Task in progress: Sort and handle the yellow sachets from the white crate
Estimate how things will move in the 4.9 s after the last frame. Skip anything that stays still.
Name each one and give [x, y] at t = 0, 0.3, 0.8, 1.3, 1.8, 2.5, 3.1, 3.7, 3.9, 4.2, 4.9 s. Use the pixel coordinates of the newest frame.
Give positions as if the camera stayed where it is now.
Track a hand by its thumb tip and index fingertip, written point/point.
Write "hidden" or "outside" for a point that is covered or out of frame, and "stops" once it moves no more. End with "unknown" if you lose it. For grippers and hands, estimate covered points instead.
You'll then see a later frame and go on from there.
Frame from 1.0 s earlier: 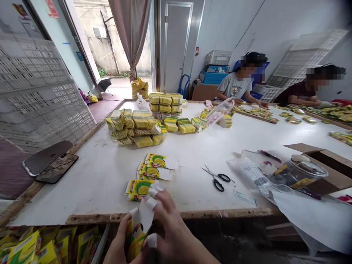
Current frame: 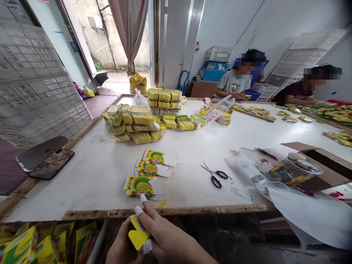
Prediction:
yellow printed carton: [139, 235] [135, 239] [125, 236] hidden hidden hidden hidden hidden hidden hidden hidden
yellow printed carton: [141, 186] [141, 186] [141, 186] [140, 184] [114, 218] [127, 244] [135, 244] [132, 239] [133, 239] [115, 239] hidden
left hand: [147, 240]/[136, 216] [143, 243]/[135, 217] [132, 241]/[124, 217] [98, 243]/[89, 230] [98, 219]/[119, 199] [102, 261]/[123, 206] [144, 256]/[139, 233] [141, 249]/[135, 228] [140, 250]/[137, 225] [120, 248]/[108, 227] [122, 225]/[116, 209]
right hand: [142, 243]/[135, 207] [143, 249]/[138, 242] [133, 250]/[133, 202] [155, 195]/[148, 181] [133, 235]/[136, 207] [157, 217]/[150, 230] [138, 227]/[132, 212] [144, 245]/[132, 234] [143, 250]/[136, 239] [138, 225]/[138, 196] [156, 192]/[151, 177]

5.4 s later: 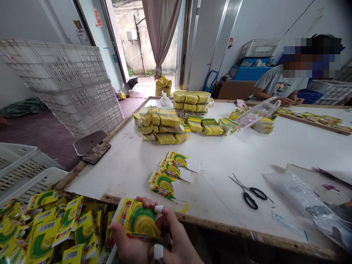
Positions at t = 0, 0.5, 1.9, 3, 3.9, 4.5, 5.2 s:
yellow printed carton: [139, 219] [158, 213] [157, 237] [156, 224] [77, 250] hidden hidden
left hand: [111, 221]/[139, 203] [149, 214]/[149, 204] [165, 248]/[155, 211] [146, 219]/[141, 210] [68, 258]/[57, 253] [66, 233]/[54, 224] outside
right hand: [153, 252]/[153, 214] [174, 213]/[170, 213] [163, 252]/[153, 249] [164, 239]/[164, 227] [174, 194]/[168, 183] [177, 189]/[171, 183] [176, 190]/[170, 181]

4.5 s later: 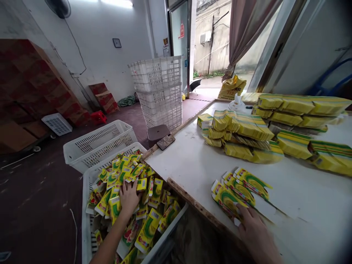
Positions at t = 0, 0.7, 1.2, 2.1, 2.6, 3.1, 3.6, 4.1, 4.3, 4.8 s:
yellow printed carton: [227, 198] [227, 198] [228, 199] [201, 228] [192, 243] [225, 246] [223, 235] [223, 256] outside outside
left hand: [141, 190]/[136, 180] [129, 221]/[129, 208] [149, 226]/[142, 209] outside/[191, 217] [185, 234]/[200, 237] [215, 236]/[213, 225] [218, 236]/[213, 230] [194, 222]/[200, 205] outside/[233, 249] outside/[230, 244]
right hand: [246, 219]/[236, 205] [245, 218]/[237, 203] [245, 219]/[239, 202] [231, 256]/[224, 231] outside outside/[236, 251] outside/[238, 258] outside outside outside/[229, 238]

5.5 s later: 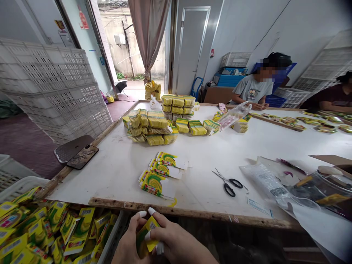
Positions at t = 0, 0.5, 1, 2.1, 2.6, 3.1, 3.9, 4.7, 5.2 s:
yellow printed carton: [147, 236] [113, 230] hidden hidden hidden hidden hidden hidden hidden
yellow printed carton: [152, 183] [152, 183] [152, 181] [128, 220] [141, 239] [158, 231] [151, 239] [144, 240] [124, 233]
left hand: [153, 243]/[144, 214] [127, 232]/[117, 213] unknown
right hand: [158, 250]/[143, 244] [151, 218]/[149, 193] [165, 191]/[158, 182] [133, 241]/[141, 224] [152, 228]/[152, 236] [154, 223]/[149, 210] [157, 257]/[144, 246] [156, 253]/[144, 248] [143, 230]/[142, 200]

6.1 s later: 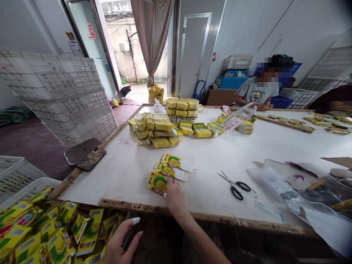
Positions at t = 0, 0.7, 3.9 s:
yellow printed carton: [158, 183] [138, 216] hidden
yellow printed carton: hidden [160, 183] [137, 214]
left hand: [138, 232]/[136, 221] [119, 216]/[137, 209] unknown
right hand: [170, 193]/[166, 182] [141, 247]/[146, 221] [151, 231]/[153, 211]

